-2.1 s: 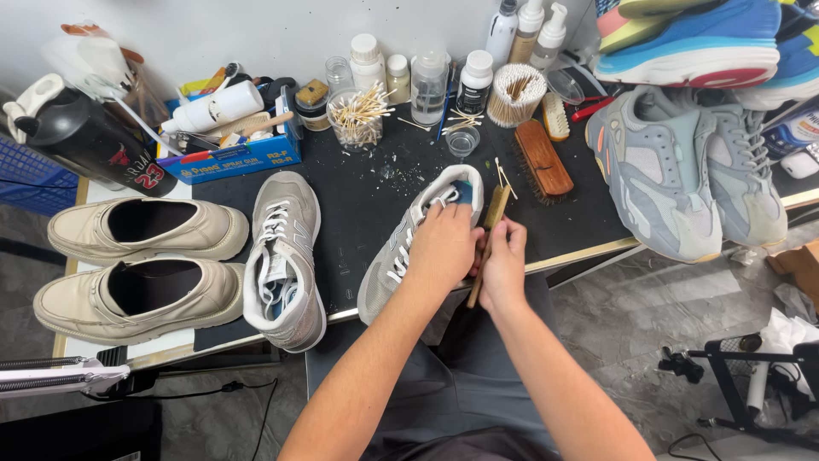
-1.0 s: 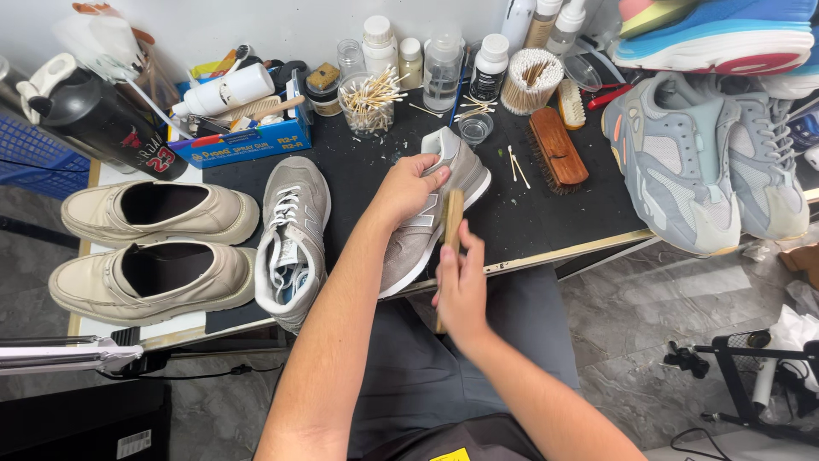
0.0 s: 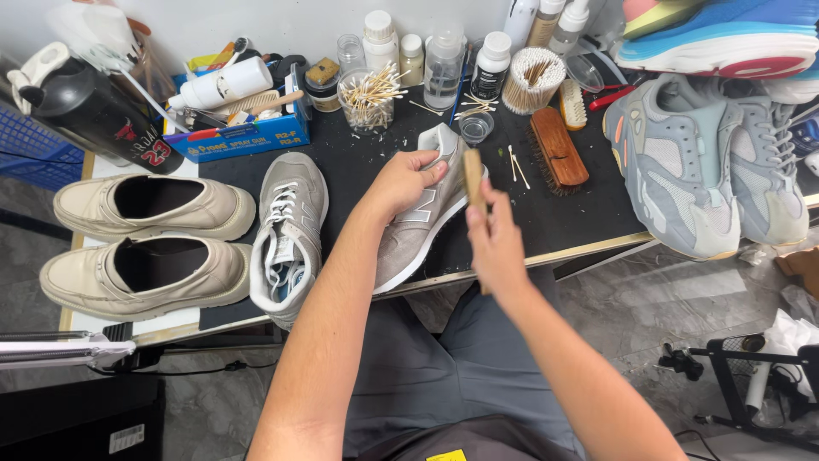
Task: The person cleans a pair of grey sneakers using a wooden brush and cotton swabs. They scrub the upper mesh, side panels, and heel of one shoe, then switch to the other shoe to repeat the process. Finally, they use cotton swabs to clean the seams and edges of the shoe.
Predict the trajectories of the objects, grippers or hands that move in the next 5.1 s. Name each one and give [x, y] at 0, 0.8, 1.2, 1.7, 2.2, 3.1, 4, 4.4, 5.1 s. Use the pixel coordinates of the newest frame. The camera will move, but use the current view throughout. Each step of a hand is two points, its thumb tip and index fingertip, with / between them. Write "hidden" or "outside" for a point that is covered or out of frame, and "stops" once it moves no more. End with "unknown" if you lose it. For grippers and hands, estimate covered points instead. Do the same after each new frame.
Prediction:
grey New Balance sneaker: [422, 209] [419, 210] [425, 199] [414, 211] [410, 210] [410, 210] [419, 222] [418, 229] [422, 229]
long-handled wooden brush: [479, 209] [480, 202] [527, 214] [512, 252] [510, 240] [511, 231] [530, 280] [525, 269] [506, 247]
left hand: [446, 167]/[449, 161] [443, 169]/[450, 168] [478, 217]/[492, 187] [494, 245]/[483, 218] [495, 203]/[479, 216] [493, 207]/[477, 216] [499, 261]/[482, 263] [484, 261]/[466, 279] [487, 260]/[469, 278]
right hand: [471, 211]/[481, 185] [474, 209]/[482, 181] [531, 204]/[521, 216] [519, 244]/[516, 218] [514, 229]/[522, 200] [512, 220]/[523, 192] [523, 290]/[527, 255] [514, 274]/[518, 242] [500, 256]/[503, 223]

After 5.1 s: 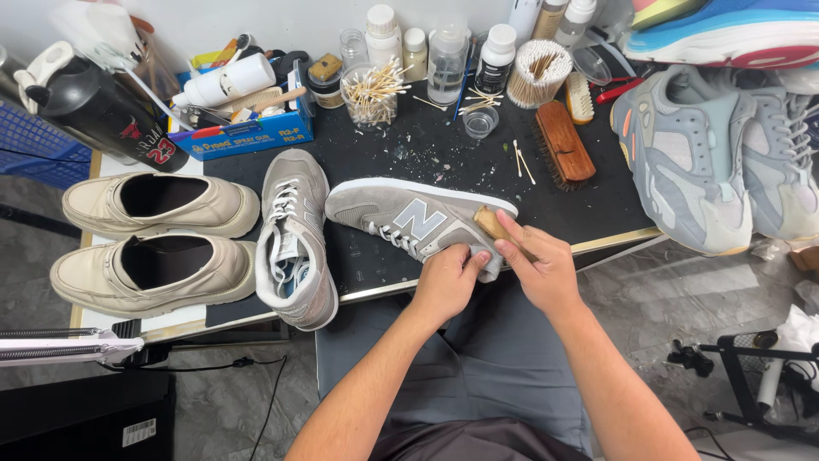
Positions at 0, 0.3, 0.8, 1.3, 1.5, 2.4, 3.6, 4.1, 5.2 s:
long-handled wooden brush: [505, 238] [539, 260] [518, 250] [501, 242] [523, 257] [513, 267] [543, 243] [519, 232] [485, 232]
left hand: [487, 252]/[469, 270] [483, 250]/[468, 268] [482, 251]/[469, 267] [482, 250]/[468, 269] [484, 251]/[469, 271] [483, 252]/[468, 269] [447, 234]/[417, 191] [448, 256]/[415, 194] [424, 272]/[420, 190]
right hand: [500, 247]/[502, 214] [531, 268]/[534, 236] [511, 256]/[512, 224] [495, 251]/[498, 219] [515, 266]/[518, 234] [505, 268]/[515, 238] [536, 236]/[543, 198] [509, 224]/[518, 190] [473, 239]/[475, 203]

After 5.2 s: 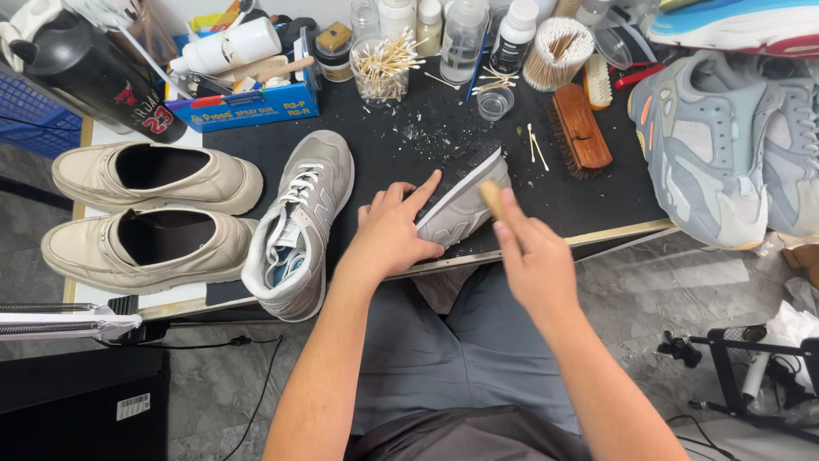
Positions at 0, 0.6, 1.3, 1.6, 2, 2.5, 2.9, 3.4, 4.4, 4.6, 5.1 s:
long-handled wooden brush: [507, 222] [515, 220] [484, 240] [508, 217] [526, 201] [504, 218] [524, 197] [496, 210] [497, 219] [507, 218] [497, 218]
right hand: [494, 229]/[499, 191] [502, 227]/[507, 189] [491, 234]/[501, 203] [499, 222]/[511, 185] [521, 197]/[532, 165] [493, 213]/[504, 176] [515, 195]/[528, 165] [491, 217]/[496, 178] [489, 223]/[491, 188] [504, 214]/[495, 187] [496, 213]/[484, 191]

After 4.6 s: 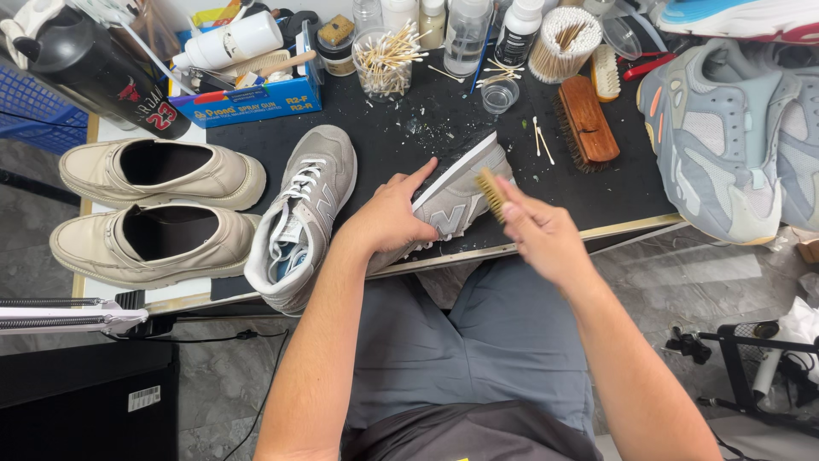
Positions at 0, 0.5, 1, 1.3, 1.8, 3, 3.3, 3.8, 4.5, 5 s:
long-handled wooden brush: [507, 213] [496, 213] [500, 203] [486, 211] [496, 205] [509, 205] [490, 208] [494, 203] [504, 207] [513, 189]
right hand: [503, 209]/[494, 181] [495, 208]/[484, 186] [495, 201]/[495, 176] [477, 220]/[480, 184] [481, 218]/[483, 183] [495, 208]/[502, 176] [485, 213]/[491, 180] [488, 209]/[496, 177] [494, 210]/[506, 180] [506, 192]/[518, 162]

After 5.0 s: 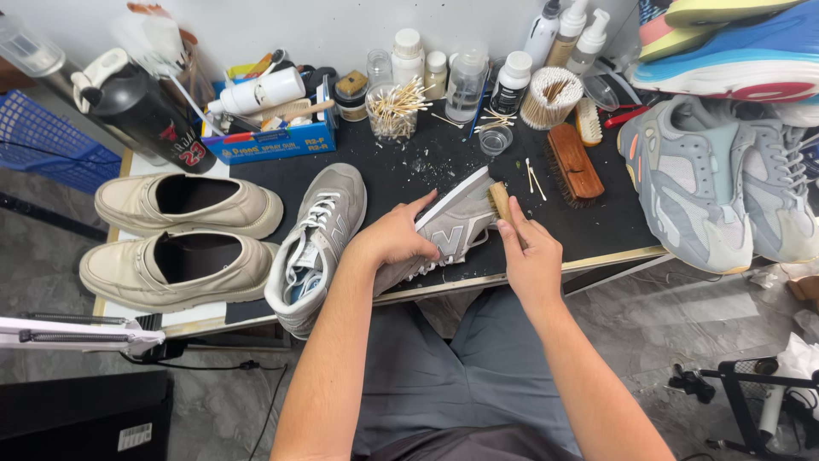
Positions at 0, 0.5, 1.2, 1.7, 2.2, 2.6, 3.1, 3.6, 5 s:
grey New Balance sneaker: [433, 233] [430, 234] [429, 239] [429, 234] [431, 234] [432, 233] [432, 234] [432, 234] [409, 217]
long-handled wooden brush: [509, 223] [507, 220] [503, 219] [513, 217] [519, 217] [519, 216] [519, 222] [520, 220] [530, 232]
left hand: [433, 262]/[433, 192] [431, 261]/[432, 191] [430, 265]/[430, 196] [427, 262]/[430, 193] [429, 263]/[432, 194] [432, 262]/[434, 193] [433, 262]/[434, 194] [431, 261]/[434, 194] [440, 182]/[435, 169]
right hand: [503, 225]/[513, 199] [498, 220]/[507, 193] [495, 219]/[502, 194] [507, 216]/[515, 191] [512, 217]/[518, 197] [512, 214]/[514, 195] [515, 214]/[516, 196] [521, 215]/[520, 196] [529, 235]/[533, 215]

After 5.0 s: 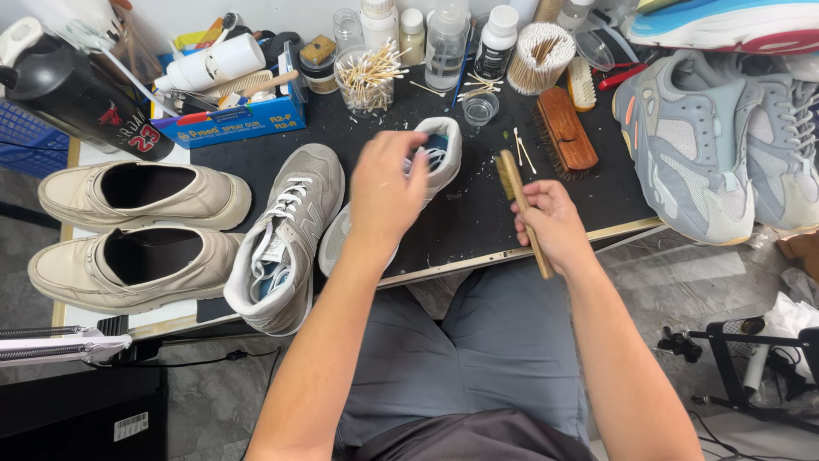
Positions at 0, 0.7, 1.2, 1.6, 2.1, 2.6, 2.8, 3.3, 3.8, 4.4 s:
long-handled wooden brush: [523, 209] [482, 187] [478, 168] [466, 218] [459, 235] [472, 182] [461, 242] [469, 192] [490, 184] [524, 202]
left hand: [423, 159]/[417, 144] [454, 149]/[450, 150] [456, 151]/[447, 159] [455, 151]/[452, 152] [453, 151]/[451, 154] [453, 150]/[447, 158] [451, 153]/[447, 158] [456, 152]/[451, 160] [455, 152]/[451, 159] [458, 197]/[456, 157]
right hand: [522, 211]/[527, 190] [477, 190]/[478, 167] [477, 165]/[476, 149] [463, 223]/[467, 200] [458, 237]/[466, 210] [468, 183]/[474, 161] [458, 254]/[464, 227] [466, 198]/[476, 173] [492, 184]/[496, 161] [518, 207]/[532, 183]

